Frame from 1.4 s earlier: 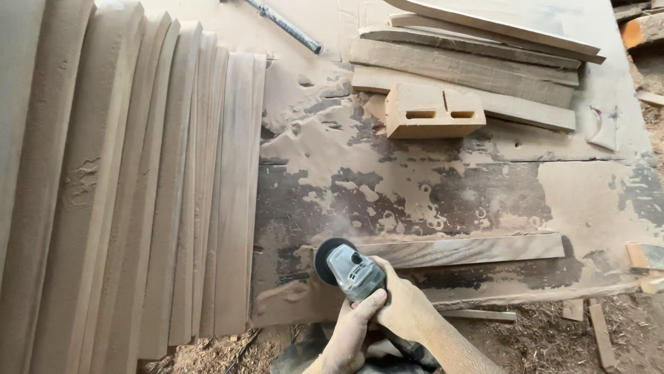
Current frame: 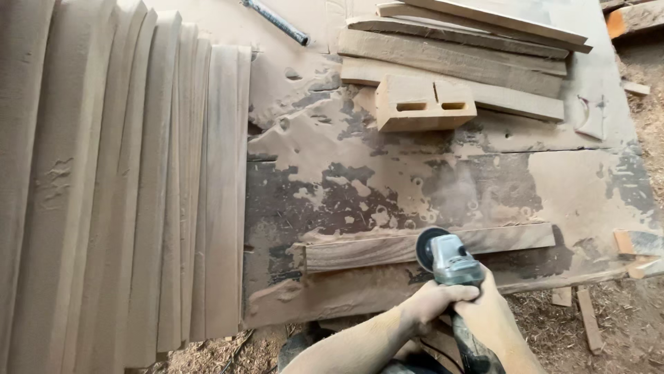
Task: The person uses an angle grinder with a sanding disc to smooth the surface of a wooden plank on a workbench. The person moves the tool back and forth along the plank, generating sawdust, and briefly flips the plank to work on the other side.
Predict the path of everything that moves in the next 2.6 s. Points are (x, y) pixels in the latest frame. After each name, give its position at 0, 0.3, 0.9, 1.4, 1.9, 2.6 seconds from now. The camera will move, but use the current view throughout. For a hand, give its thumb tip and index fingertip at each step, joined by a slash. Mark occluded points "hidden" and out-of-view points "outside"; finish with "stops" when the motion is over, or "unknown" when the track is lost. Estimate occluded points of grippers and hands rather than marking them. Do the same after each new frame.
angle grinder with sanding disc: (456, 272) (395, 269) (361, 276) (395, 282) (479, 277) (539, 333)
wooden plank with visible grain: (425, 245) (425, 245) (425, 245) (425, 245) (425, 245) (444, 264)
left hand: (473, 292)/(471, 290) (411, 291)/(406, 270) (377, 291)/(376, 284) (410, 297)/(415, 289) (460, 296)/(448, 284) (313, 269)/(312, 258)
right hand: (458, 302)/(474, 261) (400, 294)/(406, 255) (372, 305)/(376, 253) (403, 316)/(411, 258) (464, 291)/(494, 271) (530, 349)/(556, 329)

